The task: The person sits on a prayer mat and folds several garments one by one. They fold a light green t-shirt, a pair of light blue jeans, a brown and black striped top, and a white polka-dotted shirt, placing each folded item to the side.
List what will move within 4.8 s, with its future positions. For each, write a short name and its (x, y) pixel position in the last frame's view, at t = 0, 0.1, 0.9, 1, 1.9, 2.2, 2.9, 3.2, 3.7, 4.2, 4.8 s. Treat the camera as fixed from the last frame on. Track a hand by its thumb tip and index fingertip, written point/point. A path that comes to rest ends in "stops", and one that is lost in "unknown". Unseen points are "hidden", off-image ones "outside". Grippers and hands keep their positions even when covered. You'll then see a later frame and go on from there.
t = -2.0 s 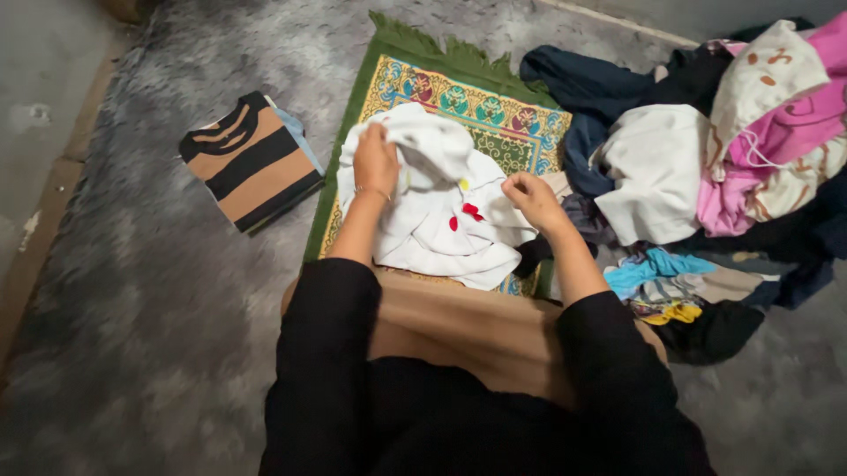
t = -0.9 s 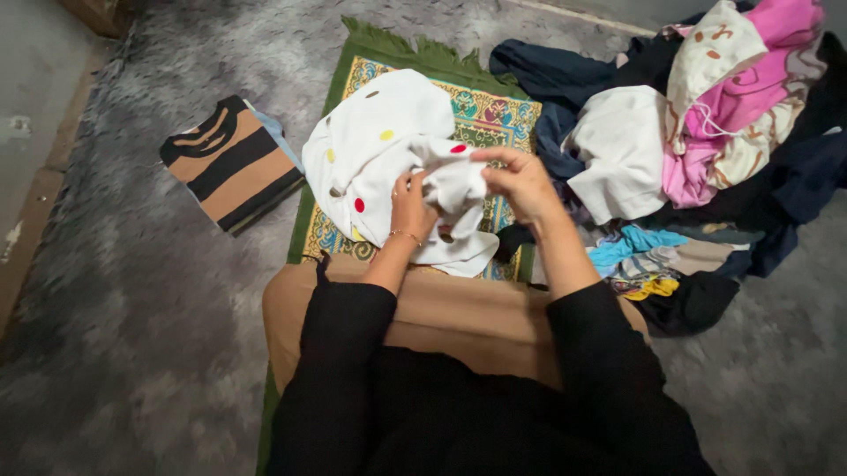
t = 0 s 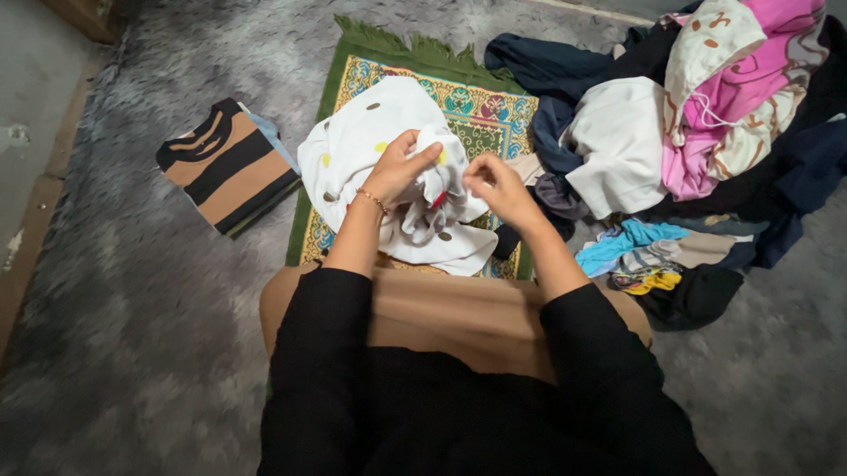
white polka-dotted shirt: (394, 178) (396, 178) (411, 178) (412, 176) (407, 177) (412, 173) (409, 181) (428, 179) (441, 196) (421, 195) (450, 169)
left hand: (438, 148)/(437, 143) (447, 155)/(442, 140) (469, 185)/(474, 162) (457, 162)/(458, 151) (410, 123)/(406, 121) (452, 220)/(437, 171) (432, 194)/(423, 168) (361, 171)/(362, 160) (447, 194)/(446, 182) (433, 154)/(463, 159) (357, 163)/(344, 156)
right hand: (468, 177)/(469, 176) (452, 199)/(459, 182) (514, 147)/(508, 151) (525, 145)/(527, 144) (500, 167)/(489, 169) (592, 114)/(582, 121) (481, 180)/(470, 172) (564, 127)/(550, 120) (573, 130)/(559, 125) (459, 219)/(453, 201) (633, 83)/(631, 82)

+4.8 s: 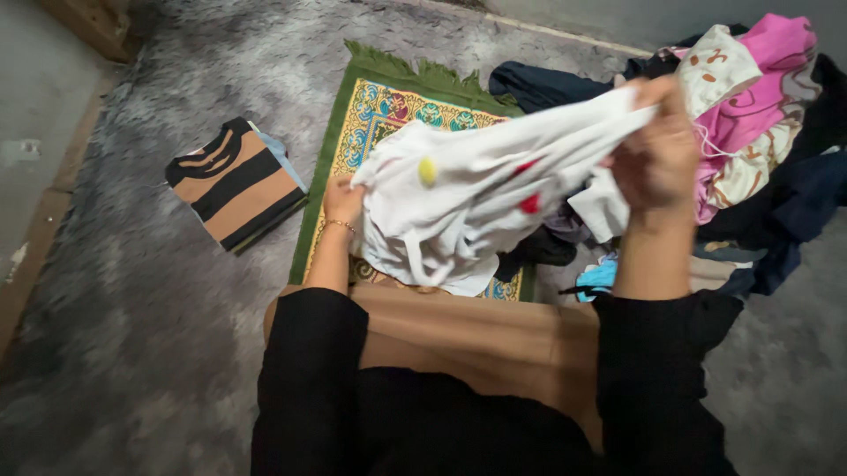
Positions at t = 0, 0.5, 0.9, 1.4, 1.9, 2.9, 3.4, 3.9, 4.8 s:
white polka-dotted shirt: (457, 192) (489, 201) (462, 198) (460, 198) (457, 196) (478, 157) (446, 178) (446, 168) (445, 164)
left hand: (365, 183)/(352, 176) (402, 178)/(408, 165) (376, 182)/(373, 171) (439, 191)/(445, 185) (436, 174)/(432, 168) (357, 21)/(344, 1) (386, 223)/(352, 198) (361, 155)/(368, 148) (445, 232)/(437, 225)
right hand: (634, 117)/(632, 115) (646, 112)/(644, 107) (526, 182)/(523, 173) (465, 207)/(467, 197) (470, 193)/(475, 196) (629, 78)/(634, 66) (460, 242)/(460, 199) (506, 147)/(506, 139) (539, 189)/(545, 182)

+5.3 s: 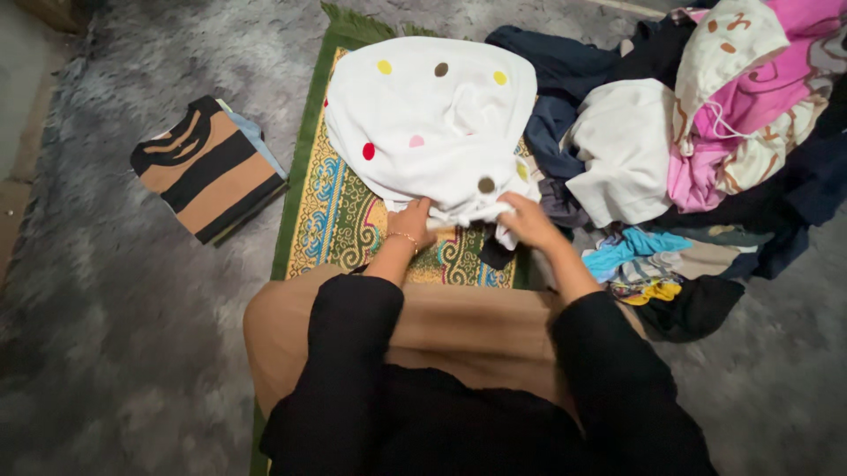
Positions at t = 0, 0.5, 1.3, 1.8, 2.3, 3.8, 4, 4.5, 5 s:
white polka-dotted shirt: (434, 132) (487, 153) (459, 168) (451, 169) (474, 167) (453, 173) (459, 172) (464, 180) (439, 177)
left hand: (432, 237)/(428, 202) (409, 159)/(411, 153) (429, 205)/(414, 195) (495, 209)/(499, 203) (432, 162)/(413, 154) (450, 189)/(453, 185) (467, 204)/(473, 206) (419, 176)/(419, 163) (320, 177)/(318, 158)
right hand: (505, 217)/(498, 210) (608, 158)/(588, 158) (578, 138)/(569, 129) (556, 161)/(545, 154) (616, 137)/(607, 129) (582, 156)/(530, 130) (559, 165)/(521, 143) (549, 162)/(532, 148) (530, 245)/(548, 200)

